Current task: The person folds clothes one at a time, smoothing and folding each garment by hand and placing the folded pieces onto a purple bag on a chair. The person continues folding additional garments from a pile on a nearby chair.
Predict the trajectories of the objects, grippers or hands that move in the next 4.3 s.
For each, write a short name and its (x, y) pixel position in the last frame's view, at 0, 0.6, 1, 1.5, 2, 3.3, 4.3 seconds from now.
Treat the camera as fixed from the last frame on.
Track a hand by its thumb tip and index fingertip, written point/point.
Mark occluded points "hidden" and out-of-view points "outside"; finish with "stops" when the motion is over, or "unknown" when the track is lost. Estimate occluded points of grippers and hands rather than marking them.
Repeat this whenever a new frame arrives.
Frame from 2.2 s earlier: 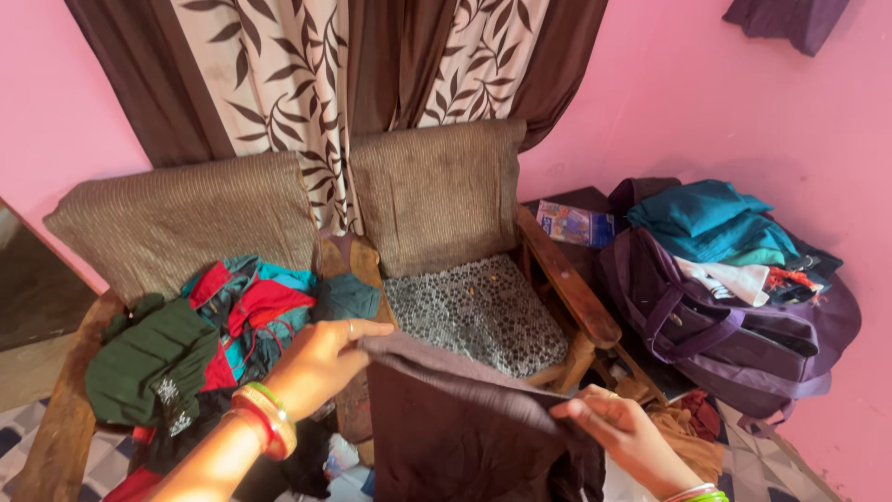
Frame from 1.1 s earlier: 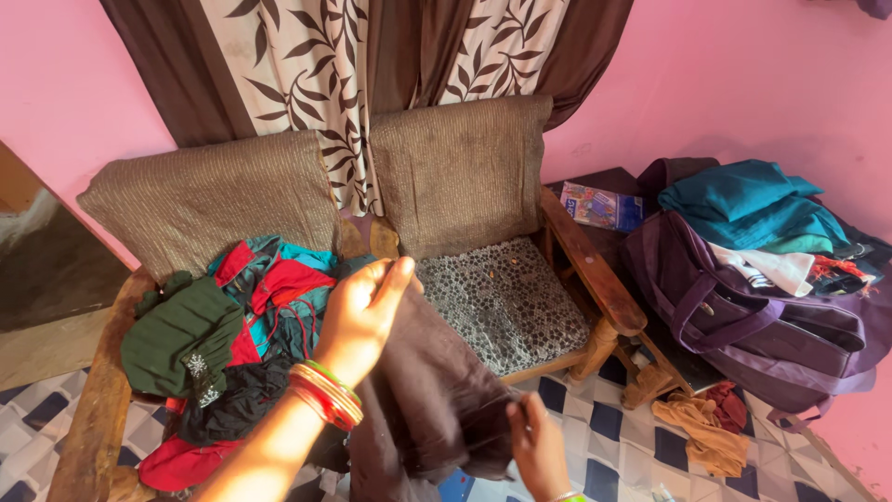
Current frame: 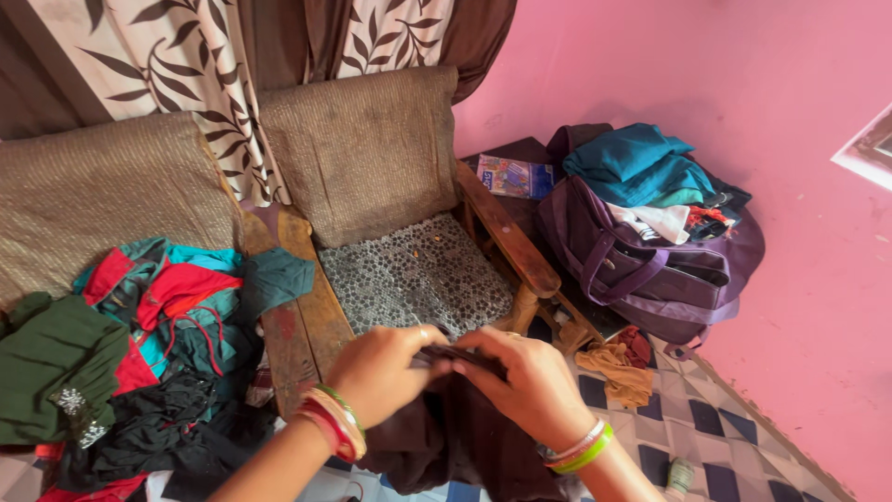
brown garment: (446, 425) (420, 404) (423, 389) (409, 390) (375, 416) (428, 452) (492, 417)
left hand: (451, 370)/(442, 349) (407, 316)/(400, 309) (411, 310)/(394, 319) (416, 301)/(396, 328) (360, 289)/(340, 307) (364, 435)/(367, 389) (487, 429)/(485, 435)
right hand: (468, 373)/(470, 353) (493, 364)/(484, 352) (518, 329)/(495, 355) (400, 478)/(424, 416) (480, 484)/(473, 472) (479, 396)/(485, 380) (464, 473)/(484, 441)

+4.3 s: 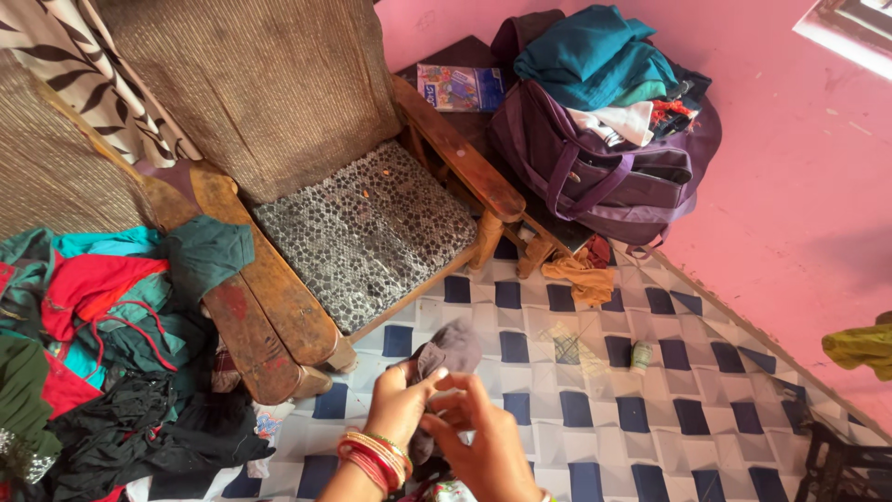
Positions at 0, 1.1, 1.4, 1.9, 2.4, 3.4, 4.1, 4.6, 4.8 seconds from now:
brown garment: (449, 356) (370, 399) (372, 389) (396, 370) (385, 324) (334, 341) (430, 236) (478, 271) (422, 254)
left hand: (445, 367)/(444, 372) (307, 361)/(315, 297) (295, 337)/(301, 326) (285, 357)/(370, 325) (383, 304)/(367, 218) (306, 271)/(339, 230) (452, 390)/(459, 351) (418, 295)/(423, 284) (441, 291)/(448, 268)
right hand: (425, 423)/(443, 385) (374, 358)/(400, 339) (409, 359)/(427, 325) (474, 275)/(490, 259) (392, 340)/(417, 324) (401, 284)/(429, 237) (440, 192)/(432, 187) (546, 293)/(618, 276) (432, 336)/(498, 262)

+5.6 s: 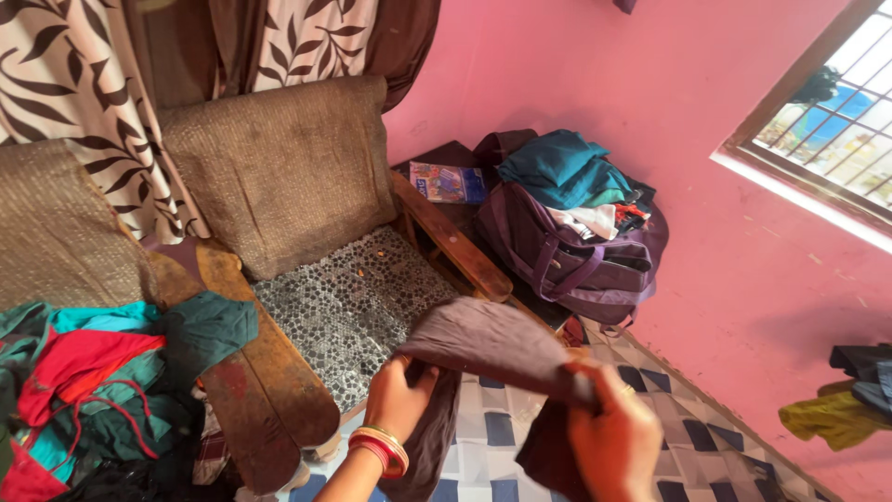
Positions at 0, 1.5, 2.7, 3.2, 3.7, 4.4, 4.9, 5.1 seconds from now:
brown garment: (481, 356) (450, 370) (540, 240) (603, 179) (600, 203) stops
red blouse with green lining: (84, 383) (84, 383) (84, 383) (84, 383) (84, 383) (84, 383) (93, 381) (109, 331)
left hand: (431, 367)/(419, 360) (452, 378)/(463, 352) (557, 223)/(535, 215) (595, 186)/(582, 163) (487, 242)/(471, 218) (130, 439)/(107, 423) (134, 415)/(52, 399) (143, 384)/(120, 378)
right hand: (577, 400)/(572, 365) (507, 413)/(523, 328) (561, 265)/(573, 235) (582, 220)/(593, 180) (495, 215)/(505, 197) (151, 403)/(173, 361) (141, 368)/(129, 361) (174, 320)/(159, 317)

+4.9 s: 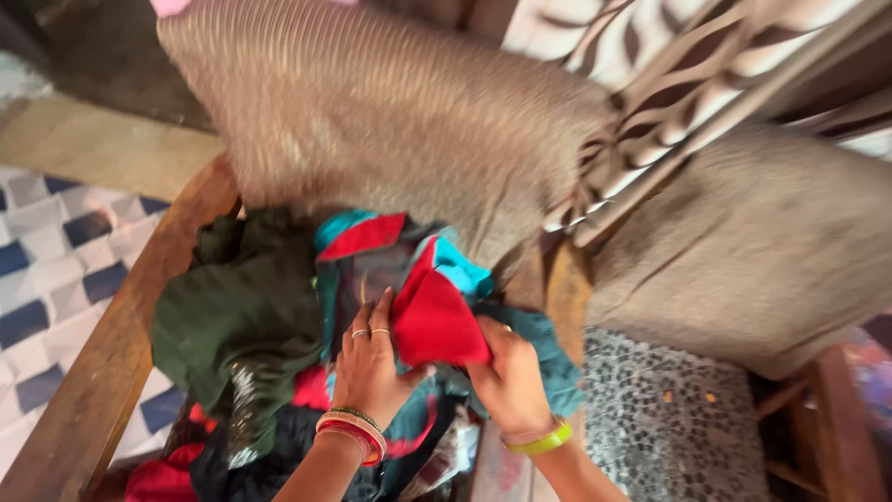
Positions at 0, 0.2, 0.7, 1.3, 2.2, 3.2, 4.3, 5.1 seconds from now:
red blouse with green lining: (425, 318) (518, 366) outside outside outside outside outside outside
left hand: (421, 368)/(384, 291) (455, 362)/(444, 337) outside/(780, 496) outside outside outside outside outside
right hand: (469, 351)/(465, 333) (580, 406)/(571, 390) outside outside outside outside outside outside

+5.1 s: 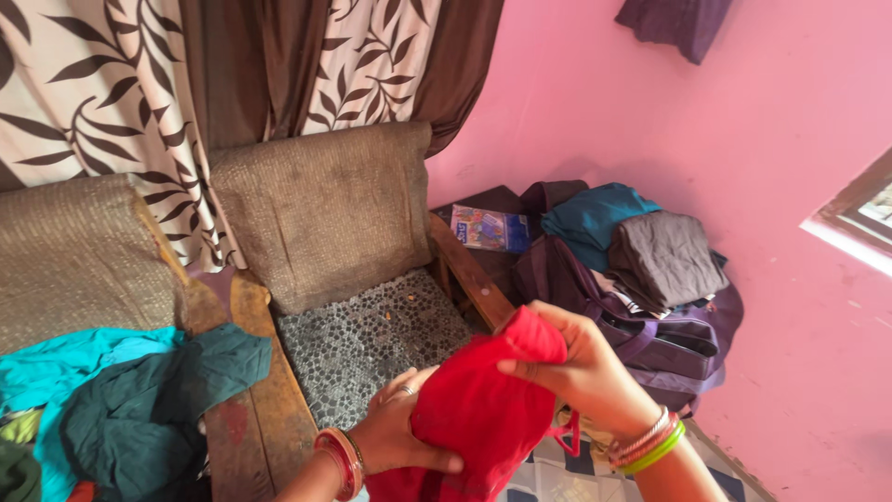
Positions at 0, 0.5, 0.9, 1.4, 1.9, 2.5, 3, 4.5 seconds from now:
red blouse with green lining: (481, 404) (460, 406) (478, 354) (520, 311) (638, 226) (632, 236) hidden (668, 220)
dark teal garment: (153, 404) (153, 404) (153, 404) (153, 404) (153, 404) (153, 404) (153, 404) (386, 338)
left hand: (461, 462)/(463, 385) (427, 354)/(432, 336) (463, 328)/(476, 314) (517, 291)/(526, 294) (615, 240)/(589, 218) (617, 234)/(603, 209) (457, 291)/(440, 270) (382, 317)/(390, 346)
right hand: (508, 367)/(501, 337) (542, 484)/(525, 442) (464, 410)/(507, 349) (522, 368)/(524, 328) (641, 256)/(658, 230) (610, 280)/(631, 243) (483, 285)/(489, 257) (424, 393)/(454, 320)

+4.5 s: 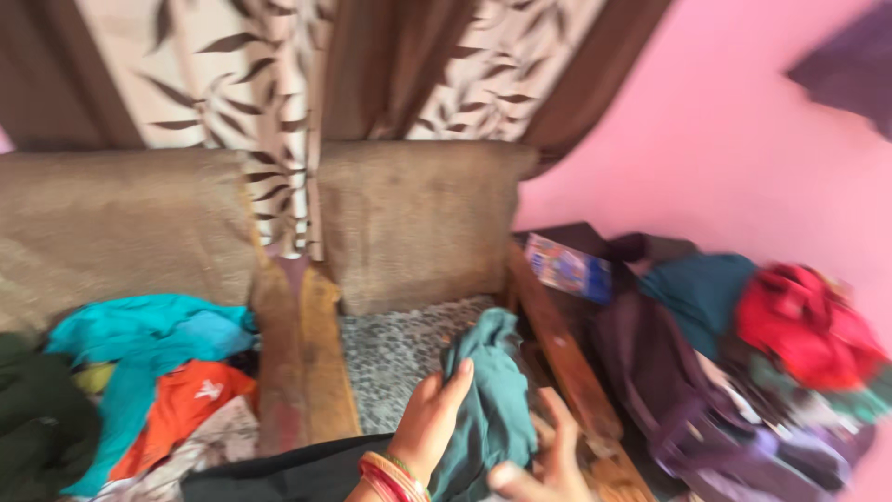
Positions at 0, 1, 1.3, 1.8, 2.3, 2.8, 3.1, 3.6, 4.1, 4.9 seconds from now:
dark teal garment: (481, 404) outside outside outside outside outside outside outside outside outside
left hand: (469, 365)/(468, 395) outside outside outside outside outside outside outside/(494, 485) outside/(511, 470) outside/(523, 487)
right hand: (500, 467)/(543, 383) outside outside outside outside outside outside outside outside outside

